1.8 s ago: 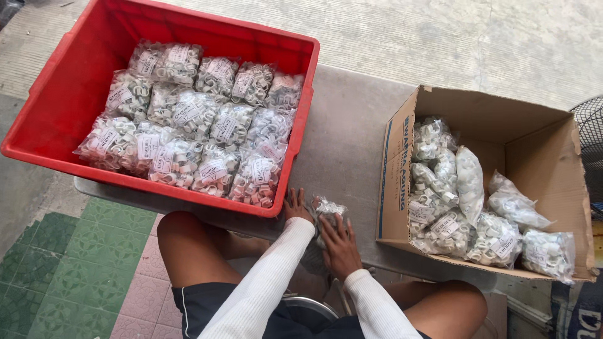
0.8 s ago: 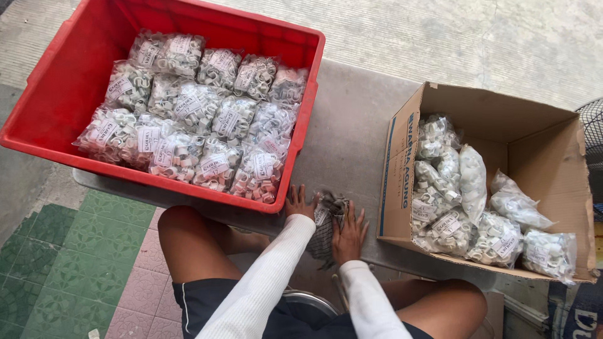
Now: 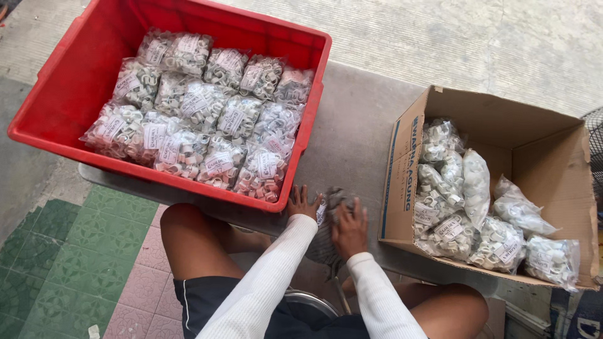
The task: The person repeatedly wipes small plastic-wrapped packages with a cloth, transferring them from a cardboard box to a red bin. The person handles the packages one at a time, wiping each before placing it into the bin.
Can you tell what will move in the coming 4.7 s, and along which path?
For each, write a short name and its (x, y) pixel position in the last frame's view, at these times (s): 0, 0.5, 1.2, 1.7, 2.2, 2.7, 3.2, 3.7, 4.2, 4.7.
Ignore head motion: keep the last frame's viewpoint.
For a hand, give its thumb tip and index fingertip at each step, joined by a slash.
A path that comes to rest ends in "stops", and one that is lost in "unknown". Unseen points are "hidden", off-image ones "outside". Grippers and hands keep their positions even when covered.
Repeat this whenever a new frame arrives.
gray striped cloth: (328, 228) (330, 220) (327, 215) (328, 218) (328, 218) (330, 231) (322, 229) stops
right hand: (332, 223)/(335, 207) (324, 240)/(322, 223) (330, 223)/(332, 210) (320, 233)/(324, 217) (323, 233)/(325, 214) (328, 244)/(340, 228) (322, 241)/(334, 224) (321, 246)/(330, 227) (327, 243)/(336, 222) (326, 239)/(335, 221)

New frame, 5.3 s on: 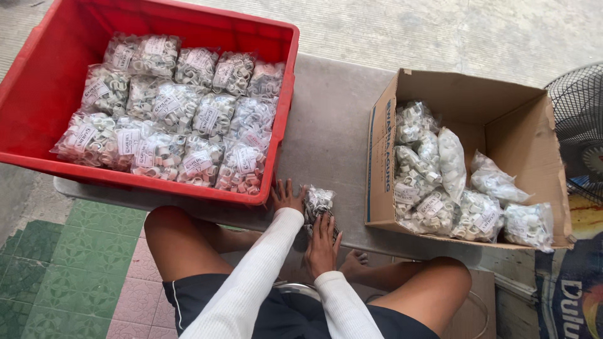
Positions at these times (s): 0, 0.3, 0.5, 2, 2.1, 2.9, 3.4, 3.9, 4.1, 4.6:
gray striped cloth: (309, 229) (324, 233) (326, 236) (328, 208) (329, 209) (345, 212) (345, 216) (337, 224) (341, 205) (340, 203)
left hand: (299, 201)/(305, 188) (306, 191)/(308, 186) (307, 193)/(303, 189) (309, 202)/(316, 194) stops
right hand: (313, 238)/(318, 216) (350, 220)/(341, 218) (363, 217)/(353, 220) (339, 205)/(340, 197) (338, 204)/(339, 198) (333, 211)/(332, 193) (333, 217)/(329, 197) (328, 222)/(330, 201) (333, 203)/(336, 187) (335, 201)/(335, 186)

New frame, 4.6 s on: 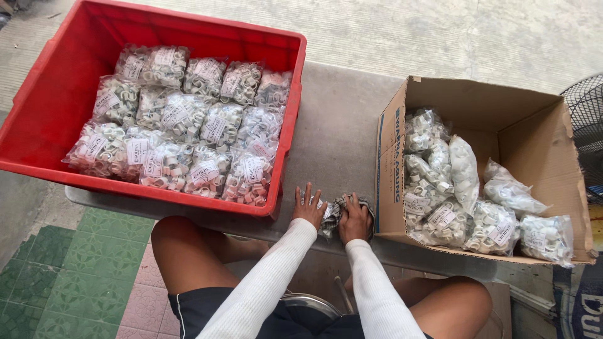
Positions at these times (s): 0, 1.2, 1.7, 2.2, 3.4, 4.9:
gray striped cloth: (349, 213) (351, 235) (338, 219) (332, 255) (323, 253) (315, 251)
right hand: (343, 211)/(344, 195) (332, 228)/(335, 211) (335, 207)/(349, 203) (333, 242)/(335, 234) (332, 230)/(338, 230) (320, 235)/(325, 232)

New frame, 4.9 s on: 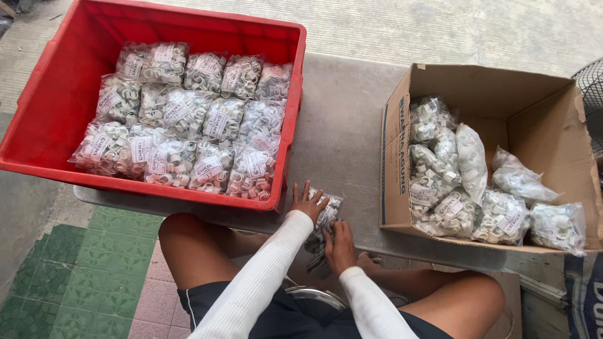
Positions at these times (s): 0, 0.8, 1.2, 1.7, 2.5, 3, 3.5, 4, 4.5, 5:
gray striped cloth: (320, 247) (321, 237) (329, 231) (330, 232) (328, 244) (332, 236) (331, 241) (338, 246) (335, 237) (333, 234)
right hand: (324, 231)/(330, 227) (330, 215)/(338, 215) (339, 200)/(348, 196) (341, 204)/(349, 198) (332, 224)/(332, 216) (340, 213)/(349, 202) (337, 215)/(337, 206) (333, 229)/(328, 221) (343, 214)/(344, 205) (341, 215)/(346, 200)

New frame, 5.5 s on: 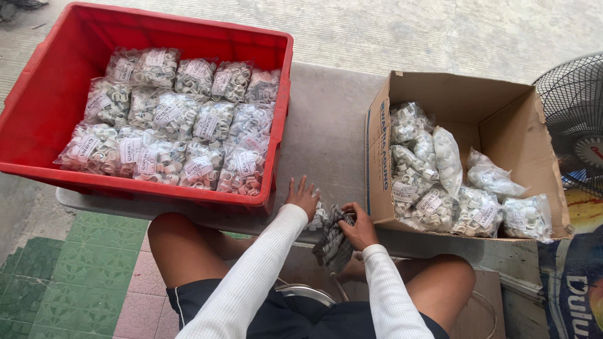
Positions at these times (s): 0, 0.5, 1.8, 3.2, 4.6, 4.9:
gray striped cloth: (335, 240) (326, 245) (328, 231) (324, 237) (329, 235) (326, 242)
clear plastic bag of white clips: (317, 216) (315, 215) (314, 216) (311, 218) (324, 197) (321, 211)
left hand: (315, 205)/(318, 194) (308, 209)/(317, 203) (305, 207)/(312, 198) (302, 208)/(311, 200) (316, 195)/(314, 188) (323, 223)/(312, 211)
right hand: (340, 223)/(340, 208) (320, 226)/(323, 221) (332, 209)/(334, 199) (322, 213)/(325, 203) (341, 214)/(346, 198) (338, 219)/(338, 203)

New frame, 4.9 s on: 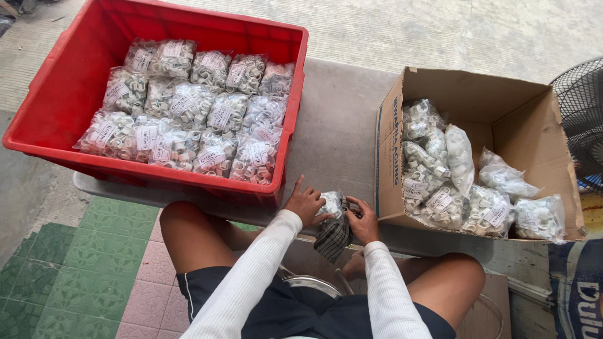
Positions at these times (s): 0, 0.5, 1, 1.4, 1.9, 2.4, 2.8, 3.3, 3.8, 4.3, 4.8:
gray striped cloth: (334, 235) (340, 231) (348, 215) (347, 206) (349, 204) (349, 206) (349, 205) (344, 215) (343, 219) (344, 210) (342, 193)
left hand: (331, 217)/(321, 205) (329, 207)/(312, 197) (327, 232)/(326, 195) (315, 211)/(327, 194) (315, 206)/(331, 190) (313, 206)/(328, 191) (313, 232)/(326, 189) (313, 206)/(325, 190) (309, 205)/(323, 193) (312, 203)/(324, 192) (320, 204)/(327, 190)
right hand: (346, 214)/(347, 197) (345, 226)/(345, 202) (355, 210)/(358, 187) (345, 210)/(336, 198) (337, 213)/(341, 191) (334, 222)/(327, 212) (332, 219)/(325, 200) (325, 243)/(319, 234) (320, 240)/(317, 238) (331, 219)/(330, 200) (330, 217)/(333, 189)

